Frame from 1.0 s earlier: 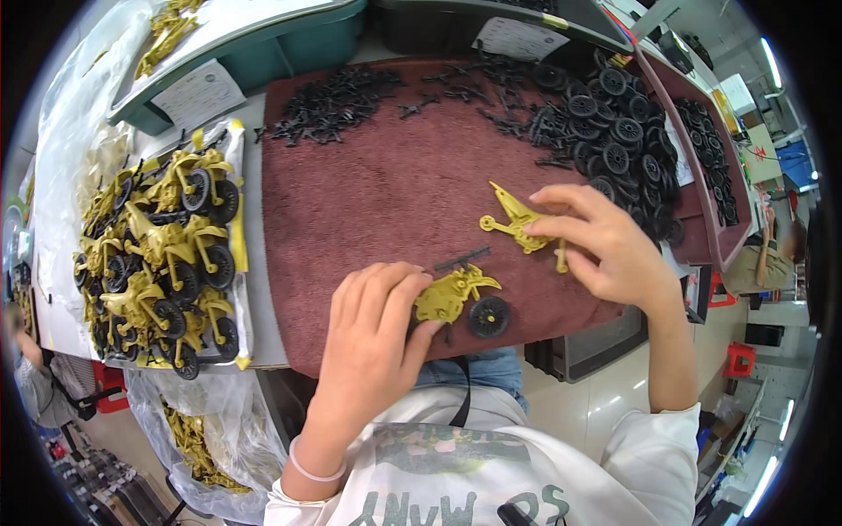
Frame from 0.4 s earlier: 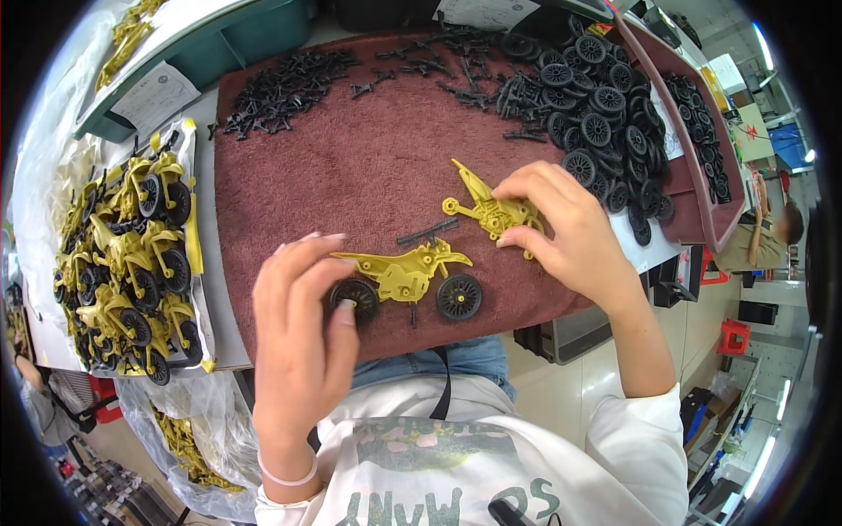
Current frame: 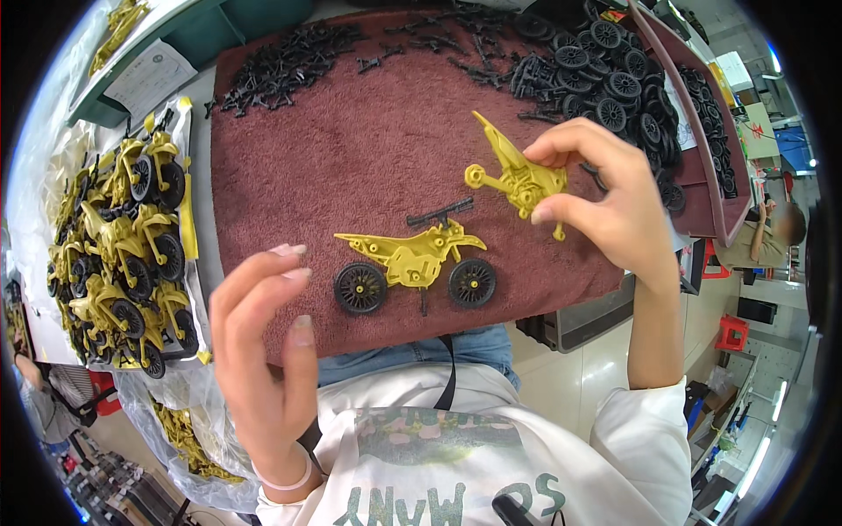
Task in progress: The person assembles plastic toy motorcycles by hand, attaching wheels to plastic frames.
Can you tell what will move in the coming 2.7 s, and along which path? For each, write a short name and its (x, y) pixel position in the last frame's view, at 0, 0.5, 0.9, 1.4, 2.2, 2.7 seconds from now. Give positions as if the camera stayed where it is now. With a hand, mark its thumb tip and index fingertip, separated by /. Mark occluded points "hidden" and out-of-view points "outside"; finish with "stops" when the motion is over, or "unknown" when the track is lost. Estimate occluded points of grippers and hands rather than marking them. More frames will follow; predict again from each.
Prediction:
yellow motorcycle shell half: (524, 181) (408, 263) (403, 265) (414, 261) (399, 299) (398, 335)
yellow motorcycle frame with black wheels and handlebar: (413, 260) (418, 256) (422, 253) (426, 250) (406, 284) (403, 319)
left hand: (306, 321)/(301, 274) (375, 294)/(372, 231) (386, 296)/(378, 241) (382, 292)/(380, 241) (390, 312)/(366, 249) (393, 358)/(358, 310)
right hand: (535, 214)/(534, 161) (441, 281)/(420, 237) (441, 288)/(431, 255) (458, 259)/(493, 195) (444, 300)/(438, 247) (444, 347)/(432, 276)

